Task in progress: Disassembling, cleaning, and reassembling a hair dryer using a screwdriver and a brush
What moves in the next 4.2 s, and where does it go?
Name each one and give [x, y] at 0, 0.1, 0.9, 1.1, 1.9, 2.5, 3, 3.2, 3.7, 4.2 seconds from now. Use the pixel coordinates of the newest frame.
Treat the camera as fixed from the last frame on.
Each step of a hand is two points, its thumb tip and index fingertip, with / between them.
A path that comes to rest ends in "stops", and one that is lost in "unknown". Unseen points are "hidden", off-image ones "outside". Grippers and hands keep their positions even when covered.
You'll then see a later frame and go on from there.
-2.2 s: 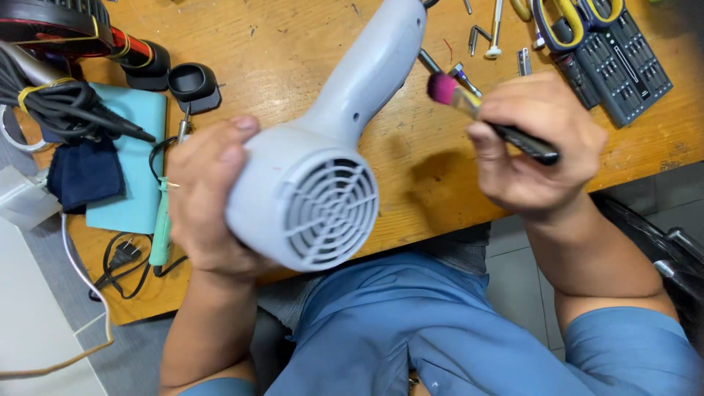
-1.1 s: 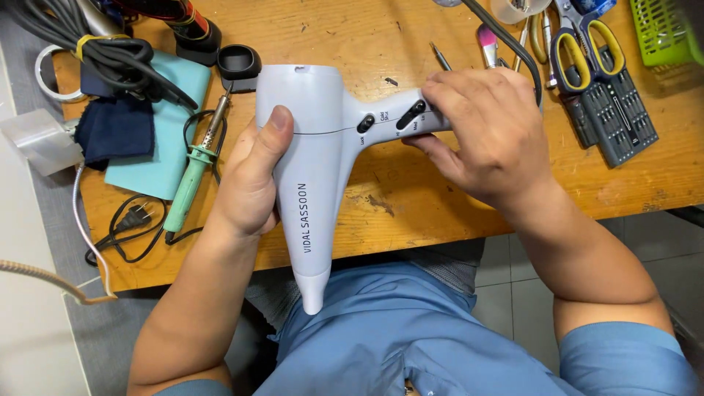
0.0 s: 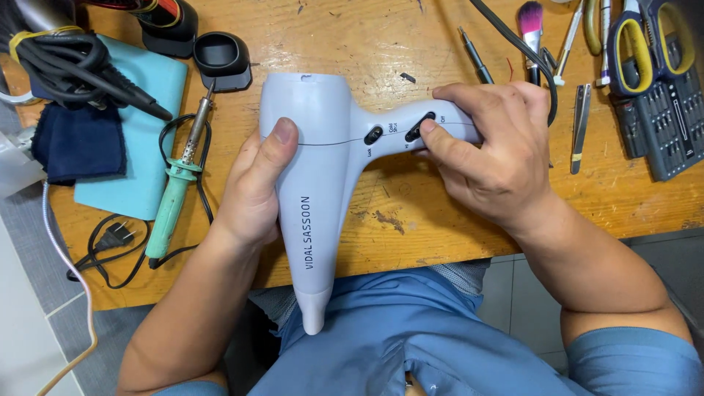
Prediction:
pale lavender hair dryer: [322, 162] [320, 163] [321, 155] [321, 162] [538, 74] [408, 89] [396, 45] [433, 45] [449, 58] [451, 58]
left hand: [285, 126]/[317, 116] [283, 127]/[317, 119] [282, 125]/[322, 134] [281, 134]/[315, 124] [275, 141]/[343, 106] [427, 170]/[414, 101] [386, 134]/[392, 55] [419, 152]/[402, 60] [423, 171]/[397, 75] [420, 162]/[399, 77]
right hand: [422, 132]/[422, 125] [429, 129]/[419, 131] [419, 141]/[419, 117] [424, 142]/[430, 106] [475, 114]/[548, 57] [413, 210]/[450, 160] [448, 162]/[472, 94] [441, 120]/[432, 111] [436, 130]/[418, 121] [437, 128]/[415, 113]

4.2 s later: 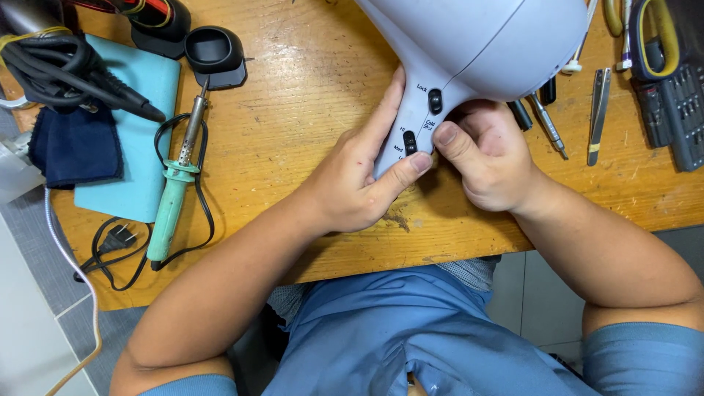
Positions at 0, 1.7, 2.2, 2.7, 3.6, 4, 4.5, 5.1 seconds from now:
pale lavender hair dryer: [453, 49] [494, 38] [518, 21] [489, 1] [452, 24] [402, 67] [416, 56] [405, 62]
right hand: [439, 126]/[416, 109] [464, 105]/[442, 107] [502, 89]/[471, 82] [489, 111]/[476, 68] [509, 100]/[444, 108] [463, 138]/[410, 128] [477, 130]/[418, 148] [467, 133]/[421, 145]

